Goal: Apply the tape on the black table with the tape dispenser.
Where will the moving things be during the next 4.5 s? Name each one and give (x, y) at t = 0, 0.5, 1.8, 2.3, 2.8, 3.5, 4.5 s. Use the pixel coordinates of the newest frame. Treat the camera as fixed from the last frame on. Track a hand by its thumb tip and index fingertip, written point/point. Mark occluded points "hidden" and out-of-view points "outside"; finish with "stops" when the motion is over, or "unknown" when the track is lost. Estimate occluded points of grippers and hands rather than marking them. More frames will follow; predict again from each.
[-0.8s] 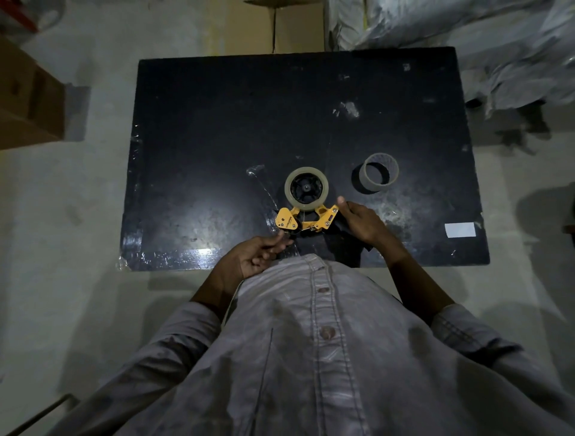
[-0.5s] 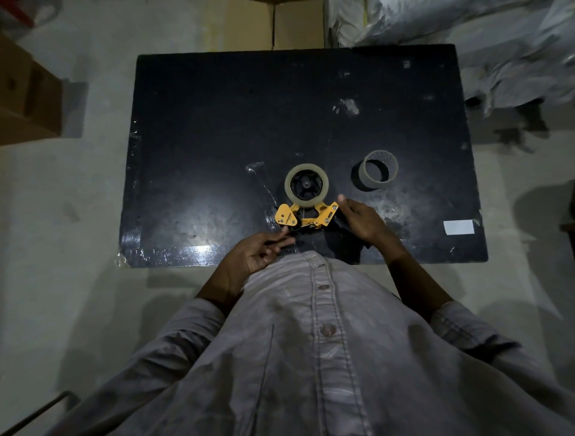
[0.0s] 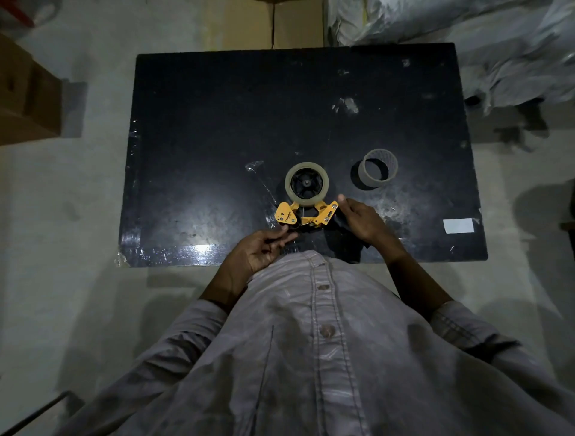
yellow tape dispenser with clear tape roll: (309, 204) (308, 204) (311, 215) (320, 214) (337, 199) (326, 214) (329, 209)
left hand: (284, 233)/(286, 230) (287, 230)/(293, 234) (273, 240)/(277, 239) (263, 249)/(257, 243) (241, 195)/(239, 200) (283, 159)/(275, 151) (292, 202)/(295, 177)
right hand: (339, 190)/(335, 210) (339, 191)/(335, 209) (323, 212)/(319, 236) (334, 210)/(337, 242) (354, 198)/(350, 235) (334, 228)/(338, 239) (344, 220)/(340, 245)

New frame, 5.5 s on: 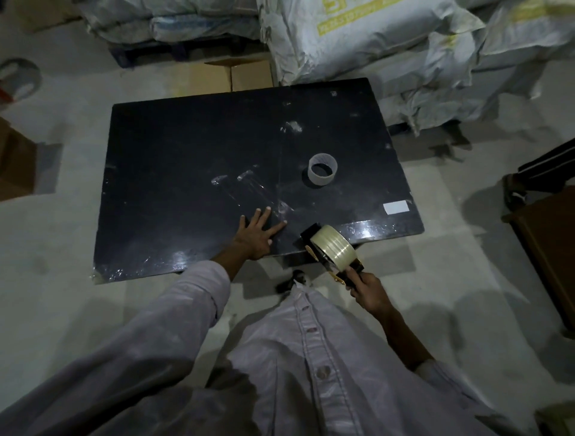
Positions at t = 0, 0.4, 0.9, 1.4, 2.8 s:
yellow tape dispenser with clear tape roll: (335, 254) (353, 279) (345, 269) (351, 307) (276, 201)
left hand: (271, 237)/(283, 215) (278, 256)/(292, 235) (274, 260)/(290, 238) (273, 276)/(285, 241) (233, 228)/(223, 208)
right hand: (347, 263)/(346, 285) (363, 291)/(361, 315) (351, 285)/(352, 310) (356, 318)/(356, 344) (282, 215)/(305, 224)

